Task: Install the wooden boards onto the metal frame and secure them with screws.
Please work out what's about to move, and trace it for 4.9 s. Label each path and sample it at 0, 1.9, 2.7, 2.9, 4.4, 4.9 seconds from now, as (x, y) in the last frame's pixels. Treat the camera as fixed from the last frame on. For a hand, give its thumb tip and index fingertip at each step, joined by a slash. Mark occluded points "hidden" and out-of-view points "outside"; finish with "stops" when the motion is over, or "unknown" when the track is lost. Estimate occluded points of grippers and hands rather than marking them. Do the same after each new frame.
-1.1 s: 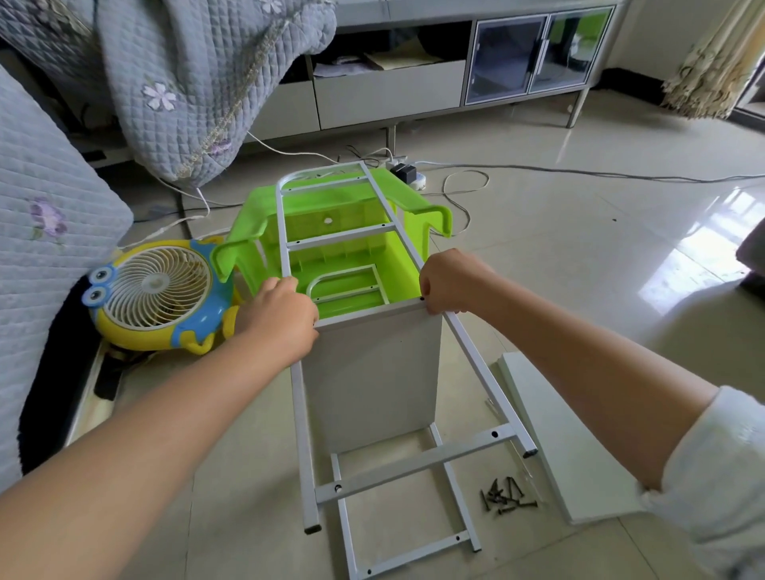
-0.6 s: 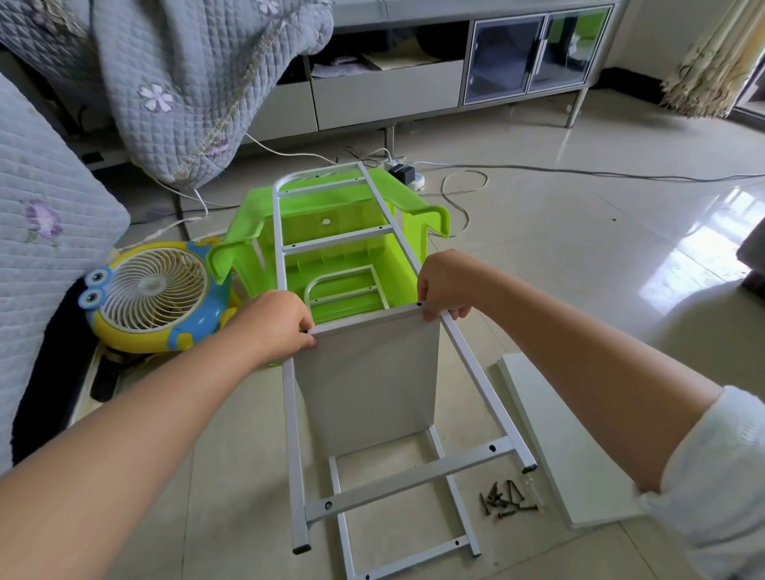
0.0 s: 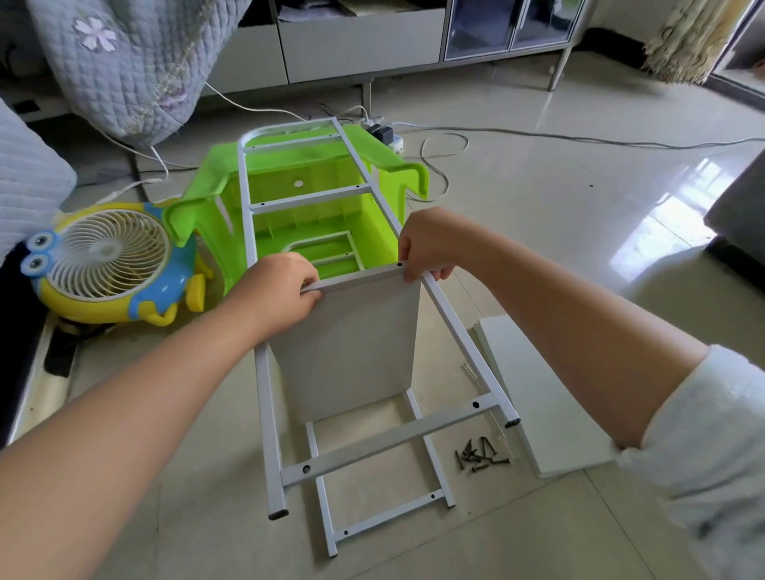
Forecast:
white metal ladder-shaped frame: (349, 279) (346, 275) (341, 279) (339, 280) (332, 278) (332, 279)
left hand: (319, 283)/(310, 281) (337, 277)/(329, 280) (345, 277)/(333, 287) (333, 280)/(325, 280) (306, 276)/(292, 283) (304, 279)/(289, 293)
right hand: (403, 272)/(408, 269) (476, 381)/(472, 392) (403, 243)/(394, 234) (407, 246)/(397, 239) (404, 241)/(390, 241) (395, 245)/(380, 244)

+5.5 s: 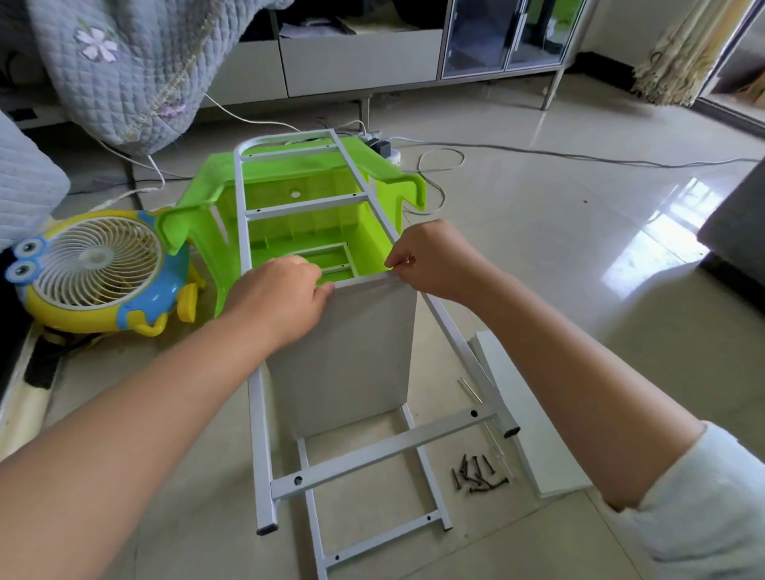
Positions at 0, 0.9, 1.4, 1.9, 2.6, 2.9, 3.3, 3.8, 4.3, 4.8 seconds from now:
clear-handled screwdriver: (498, 456) (496, 401) (495, 372) (447, 217) (397, 207) (388, 208) (373, 209) (383, 205) (384, 232) (393, 224)
left hand: (331, 270)/(314, 275) (347, 285)/(333, 272) (351, 283)/(333, 271) (347, 278)/(341, 254) (356, 287)/(343, 246) (357, 287)/(344, 247) (359, 289)/(344, 249) (359, 292)/(346, 251) (362, 293)/(351, 250) (360, 289)/(356, 254)
right hand: (401, 255)/(382, 257) (509, 451)/(499, 449) (491, 373)/(492, 382) (454, 179)/(458, 203) (400, 174)/(415, 188) (382, 189)/(419, 199) (372, 191)/(407, 198) (371, 181)/(418, 186) (381, 217)/(401, 207) (399, 211)/(418, 222)

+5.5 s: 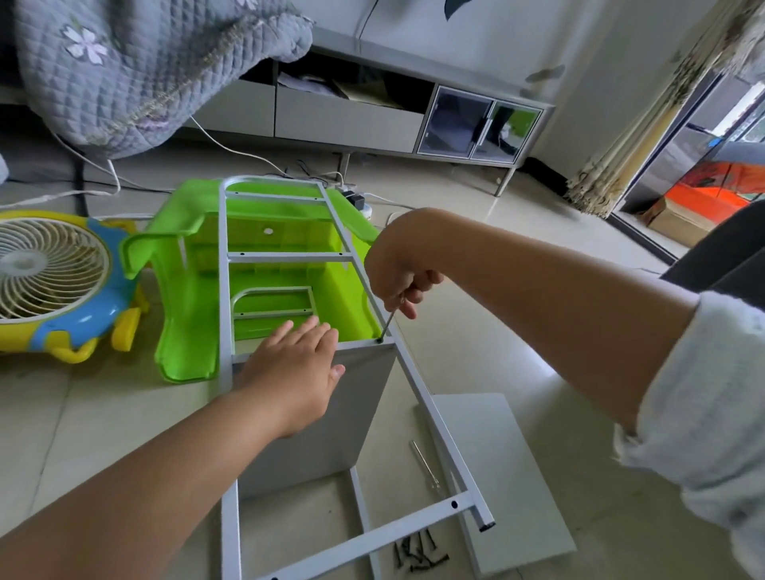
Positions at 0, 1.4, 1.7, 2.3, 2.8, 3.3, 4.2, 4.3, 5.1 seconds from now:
white metal ladder-shaped frame: (318, 349) (317, 350) (319, 348) (313, 343) (314, 348) (310, 344) (313, 338) (314, 338) (303, 341)
black screw: hidden hidden hidden hidden hidden hidden (426, 345) (399, 314) (291, 317)
clear-handled screwdriver: (393, 310) (391, 322) (397, 317) (468, 482) (442, 506) (446, 524) stops
left hand: (342, 351)/(340, 310) (340, 358)/(338, 310) (339, 356)/(334, 312) (383, 345)/(387, 313) (383, 356)/(355, 326) (372, 358)/(354, 334) (274, 338)/(259, 345) (253, 336)/(245, 341) (242, 343)/(246, 332)
right hand: (390, 294)/(415, 309) (392, 302)/(412, 310) (401, 304)/(417, 318) (470, 475)/(480, 495) (457, 521)/(444, 517) (448, 545)/(436, 535) (432, 355)/(426, 352) (407, 321)/(402, 319) (306, 311)/(300, 313)

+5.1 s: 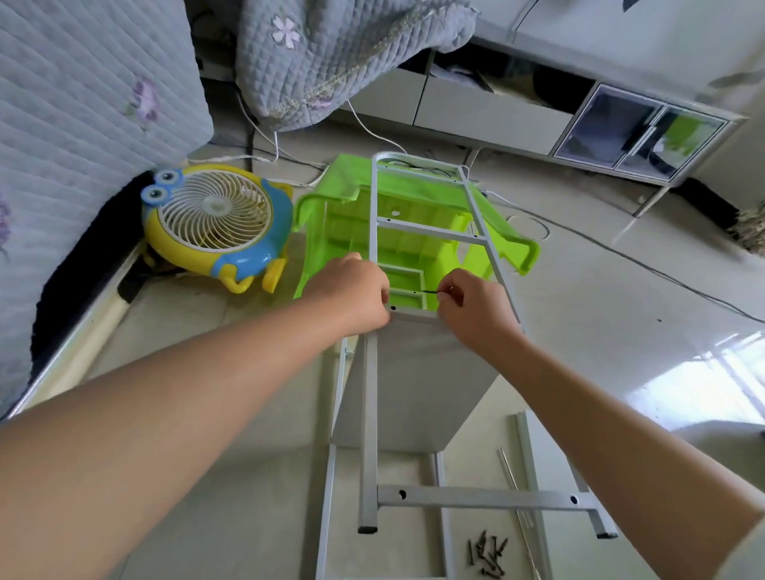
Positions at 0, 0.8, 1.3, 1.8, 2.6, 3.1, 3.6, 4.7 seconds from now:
black screw: (430, 292) (398, 296) stops
clear-handled screwdriver: (530, 548) (530, 548) (530, 548) (530, 548) (528, 521) (598, 363) (471, 275) (433, 263)
left hand: (387, 305)/(389, 296) (380, 304)/(385, 272) (374, 309)/(383, 268) (381, 294)/(394, 256) (428, 311)/(414, 287) (437, 308)/(415, 287) (392, 310)/(386, 266) (383, 306)/(379, 264)
right hand: (445, 290)/(437, 291) (408, 294)/(395, 295) (402, 301)/(392, 301) (527, 300)/(513, 292) (530, 549)/(522, 544) (585, 368)/(577, 372) (468, 268)/(468, 257) (453, 238)/(428, 249)

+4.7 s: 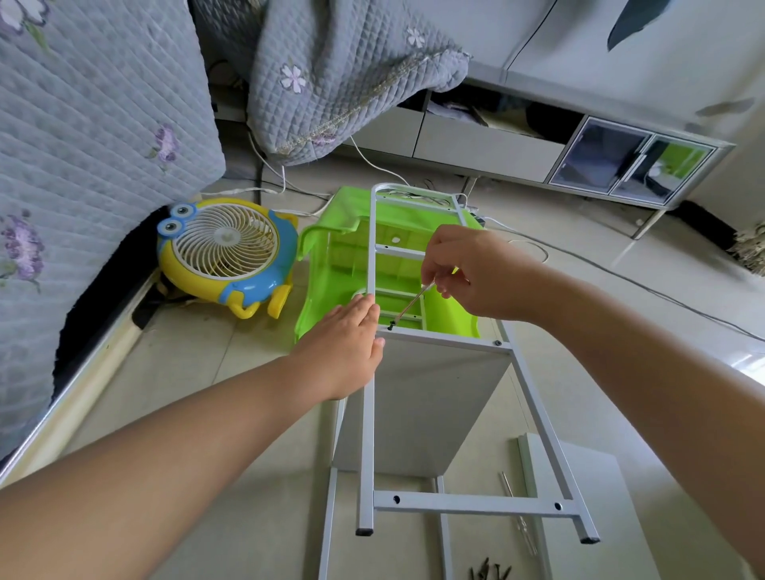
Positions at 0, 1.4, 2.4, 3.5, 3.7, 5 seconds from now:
clear-handled screwdriver: (422, 291) (409, 279) (402, 274) (410, 275) (404, 280) (402, 286)
right hand: (442, 268)/(420, 278) (408, 246)/(402, 258) (392, 256)/(421, 261) (419, 264)/(429, 285) (393, 268)/(418, 272) (421, 286)/(443, 297)

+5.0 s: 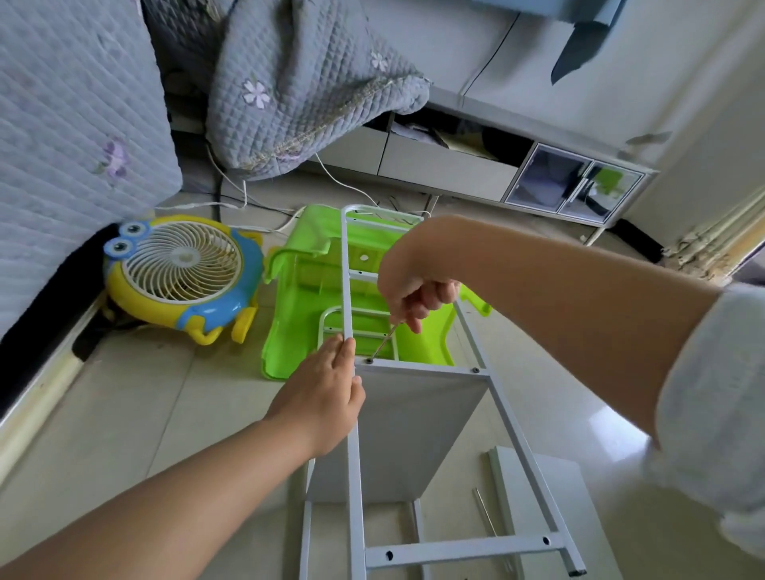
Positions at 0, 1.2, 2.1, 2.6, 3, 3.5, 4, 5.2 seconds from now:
white metal ladder-shaped frame: (421, 368) (421, 369) (423, 362) (420, 361) (422, 365) (425, 369) (410, 372) (423, 454)
clear-handled screwdriver: (393, 328) (388, 339) (540, 368) (519, 438) (508, 563) (495, 577) outside outside
left hand: (360, 360)/(351, 321) (355, 366)/(348, 325) (359, 346)/(352, 354) (388, 354)/(374, 343) (468, 391)/(450, 349) (489, 404)/(442, 366) (481, 386)/(463, 386) (484, 481)/(459, 434)
right hand: (399, 314)/(423, 325) (382, 322)/(409, 327) (537, 378)/(539, 389) (518, 442)/(515, 456) (517, 578)/outside outside outside (526, 501)/(518, 511)

